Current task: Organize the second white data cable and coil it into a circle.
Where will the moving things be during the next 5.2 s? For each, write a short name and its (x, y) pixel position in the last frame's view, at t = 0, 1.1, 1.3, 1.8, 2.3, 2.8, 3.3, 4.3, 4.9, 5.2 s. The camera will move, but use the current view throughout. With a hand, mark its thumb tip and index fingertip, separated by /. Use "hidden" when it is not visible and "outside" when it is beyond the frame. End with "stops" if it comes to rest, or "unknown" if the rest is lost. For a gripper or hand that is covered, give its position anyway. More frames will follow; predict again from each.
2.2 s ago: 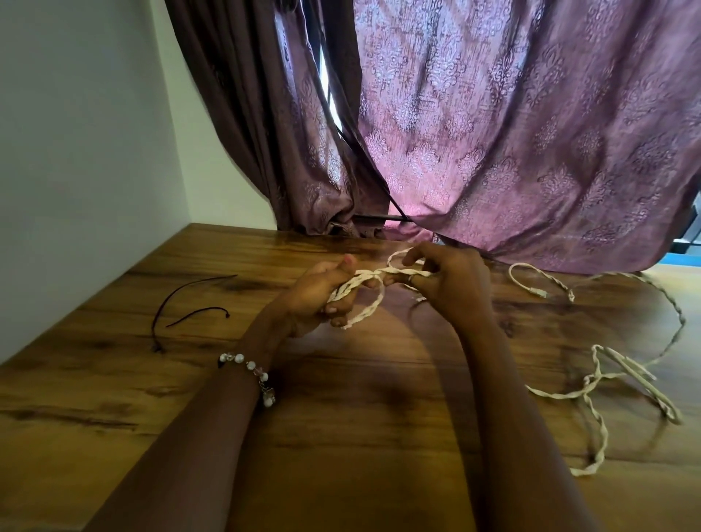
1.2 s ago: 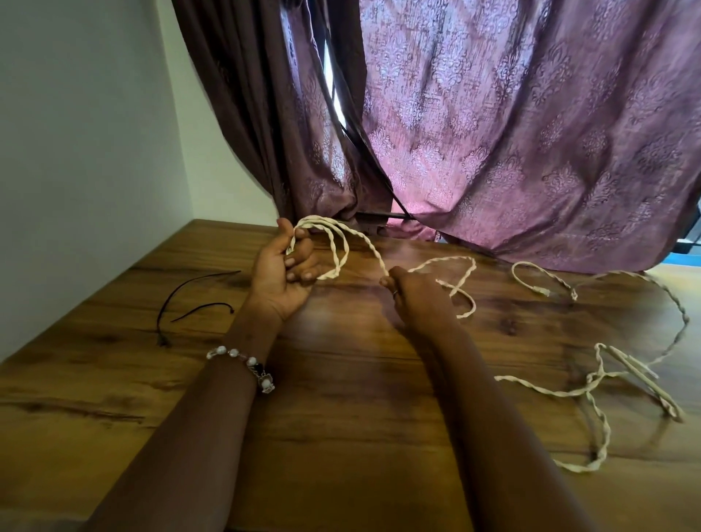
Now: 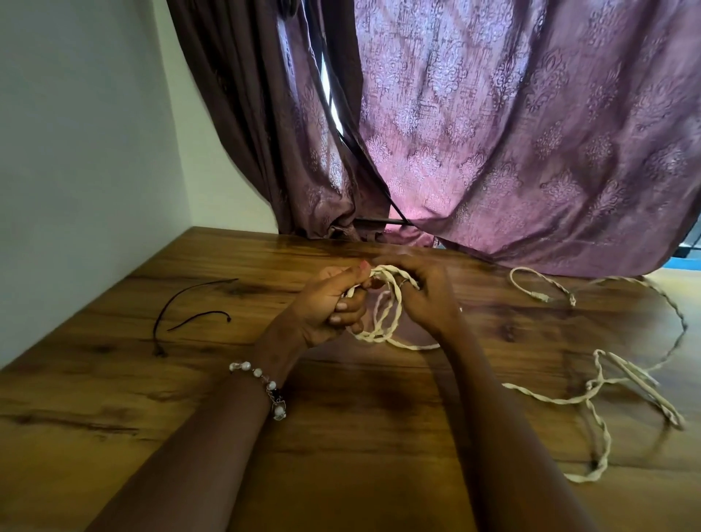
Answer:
white twisted data cable: (384, 302) (364, 294) (360, 281) (344, 262) (322, 286) (368, 300) (354, 291) (311, 263) (361, 310) (389, 316)
left hand: (366, 261)/(369, 286) (351, 266)/(350, 278) (325, 236)/(322, 267) (300, 230)/(299, 259) (301, 226)/(317, 240) (375, 283)/(372, 303) (345, 254)/(340, 281) (278, 226)/(293, 251) (381, 277)/(384, 303) (400, 297)/(388, 318)
right hand: (393, 275)/(375, 262) (367, 294)/(365, 270) (376, 277)/(373, 263) (436, 266)/(437, 253) (359, 320)/(354, 317) (381, 305)/(380, 293) (415, 271)/(425, 245) (384, 295)/(380, 304) (434, 225)/(407, 258) (439, 227)/(419, 265)

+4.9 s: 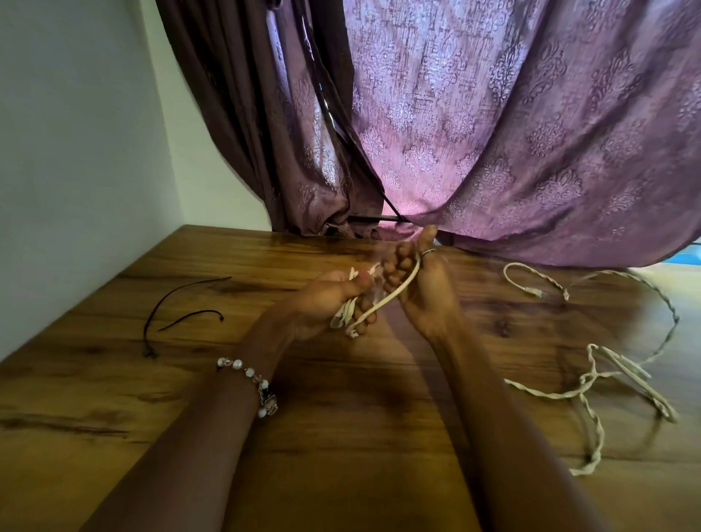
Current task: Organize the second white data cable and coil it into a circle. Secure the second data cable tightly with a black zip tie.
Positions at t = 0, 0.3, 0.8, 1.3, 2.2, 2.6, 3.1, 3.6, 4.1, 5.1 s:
white twisted data cable: (356, 307) (383, 313) (366, 301) (356, 306) (349, 302) (353, 308) (358, 310) (361, 315) (369, 311) (361, 333)
long black zip tie: (168, 293) (168, 293) (168, 293) (168, 293) (168, 293) (168, 293) (168, 293) (168, 293) (168, 293) (167, 269)
left hand: (375, 274)/(379, 300) (394, 294)/(382, 315) (356, 257)/(348, 286) (355, 261)/(354, 288) (342, 252)/(340, 267) (342, 256)/(340, 273) (349, 264)/(346, 274) (355, 271)/(356, 279) (263, 264)/(269, 269) (164, 338)/(174, 332)
right hand: (428, 221)/(401, 254) (433, 223)/(414, 262) (411, 243)/(411, 242) (355, 293)/(361, 276) (352, 263)/(348, 251) (361, 267)/(350, 279) (369, 258)/(358, 286) (371, 271)/(367, 288) (388, 273)/(386, 282) (388, 292)/(385, 307)

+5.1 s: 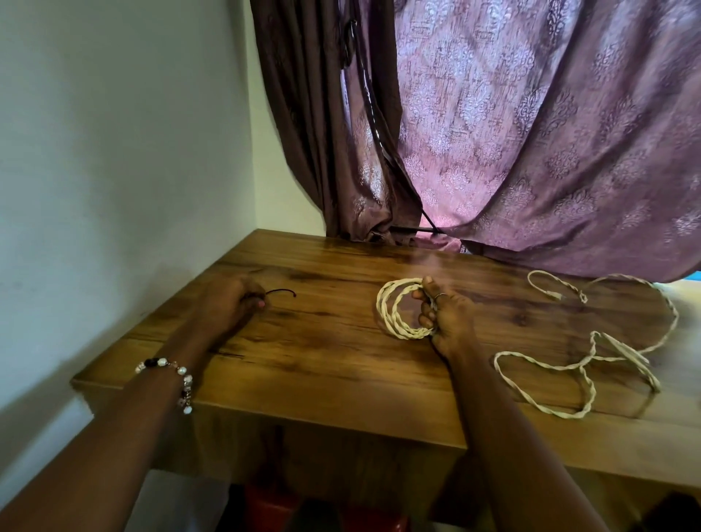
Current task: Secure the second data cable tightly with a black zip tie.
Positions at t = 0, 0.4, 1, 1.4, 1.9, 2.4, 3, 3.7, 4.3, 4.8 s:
white twisted data cable: (402, 309) (402, 308) (419, 283) (417, 280) (411, 282) (408, 283) (409, 291) stops
long black zip tie: (263, 254) (265, 246) hidden hidden hidden hidden (364, 295) (388, 265) (412, 286) (410, 287)
left hand: (263, 299)/(269, 297) (354, 230)/(356, 221) (418, 278)/(413, 283) (414, 271)/(407, 281) (403, 268)/(390, 265) (397, 269)/(390, 266) (403, 266)/(413, 267) (357, 226)/(361, 221) (411, 257)/(407, 272) (411, 256)/(404, 270)
right hand: (424, 279)/(422, 290) (421, 278)/(418, 289) (436, 259)/(428, 270) (435, 252)/(426, 272) (420, 252)/(414, 273) (415, 252)/(409, 272) (426, 260)/(426, 256) (424, 260)/(422, 255) stops

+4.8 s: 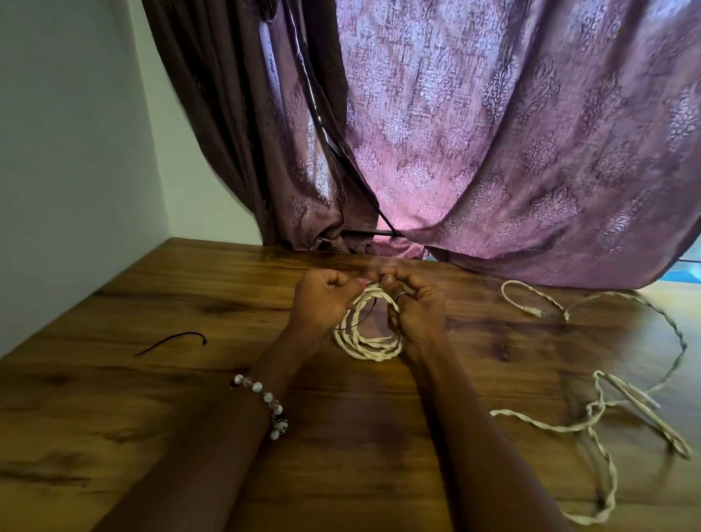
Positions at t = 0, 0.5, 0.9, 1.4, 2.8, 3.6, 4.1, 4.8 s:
white twisted data cable: (368, 324) (368, 324) (367, 326) (368, 326) (367, 343) (361, 365) (360, 359) (365, 355)
long black zip tie: (367, 314) (368, 313) (367, 314) (366, 314) (359, 329) (338, 304) (342, 302) (345, 289)
left hand: (366, 279)/(358, 297) (363, 278)/(355, 296) (362, 278)/(357, 295) (361, 279)/(358, 298) (371, 273)/(371, 269) (280, 259)/(284, 268) (344, 272)/(349, 288) (342, 255)/(348, 268)
right hand: (382, 279)/(377, 273) (383, 279)/(379, 275) (383, 280)/(377, 275) (383, 283)/(376, 276) (366, 292)/(362, 299) (345, 314)/(339, 324) (353, 307)/(345, 320) (363, 305)/(359, 317)

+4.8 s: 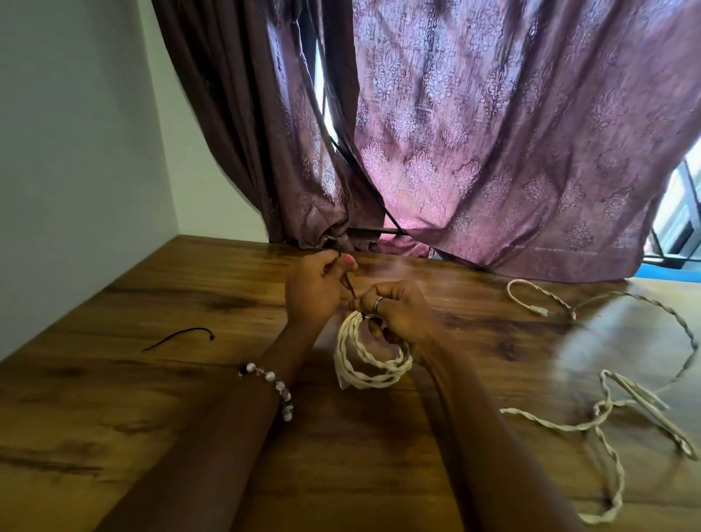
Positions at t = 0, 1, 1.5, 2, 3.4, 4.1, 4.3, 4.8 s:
white twisted data cable: (370, 352) (372, 331) (389, 338) (399, 343) (372, 316) (363, 329) (359, 322) (345, 313)
long black zip tie: (350, 286) (382, 269) (406, 290) (427, 277) (365, 324) (381, 287) (369, 286) (341, 299)
left hand: (348, 253)/(354, 266) (381, 289)/(377, 294) (401, 290)/(396, 293) (409, 299)/(407, 306) (376, 280)/(378, 267) (378, 301)/(378, 283) (369, 287)/(365, 283) (345, 278)/(350, 283)
right hand: (368, 302)/(365, 314) (384, 274)/(373, 283) (414, 274)/(412, 272) (414, 263)/(409, 264) (381, 312)/(362, 302) (388, 286)/(390, 269) (371, 281)/(381, 252) (348, 294)/(357, 243)

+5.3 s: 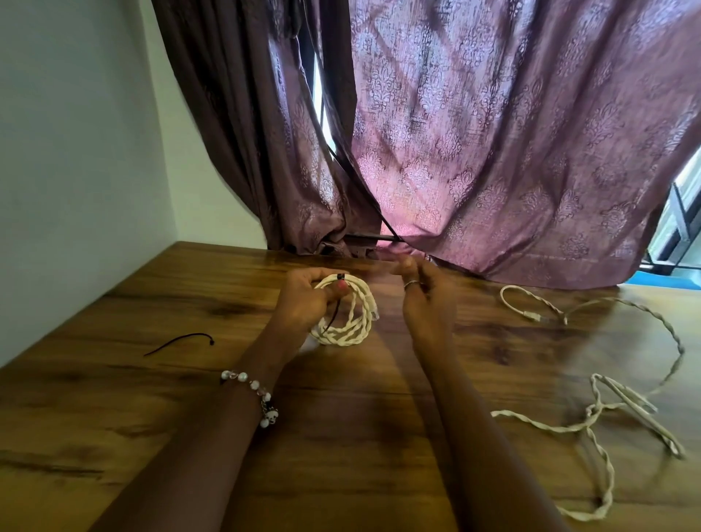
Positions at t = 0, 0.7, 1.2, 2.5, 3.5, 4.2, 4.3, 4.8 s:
white twisted data cable: (345, 310) (362, 319) (365, 329) (368, 328) (363, 319) (373, 332) stops
long black zip tie: (336, 304) (361, 283) (375, 295) (378, 273) (361, 300) (380, 298) (380, 298) (390, 280)
left hand: (345, 287)/(347, 279) (358, 288)/(368, 271) (378, 307)/(381, 284) (368, 292)/(377, 279) (363, 296)/(365, 281) (381, 309)/(381, 289) (385, 311)/(384, 289) (384, 299)/(381, 291)
right hand: (408, 255)/(394, 260) (372, 309)/(349, 306) (376, 301)/(359, 302) (374, 287)/(372, 293) (389, 285)/(365, 304) (391, 303)/(374, 305) (383, 301)/(374, 300) (400, 293)/(390, 281)

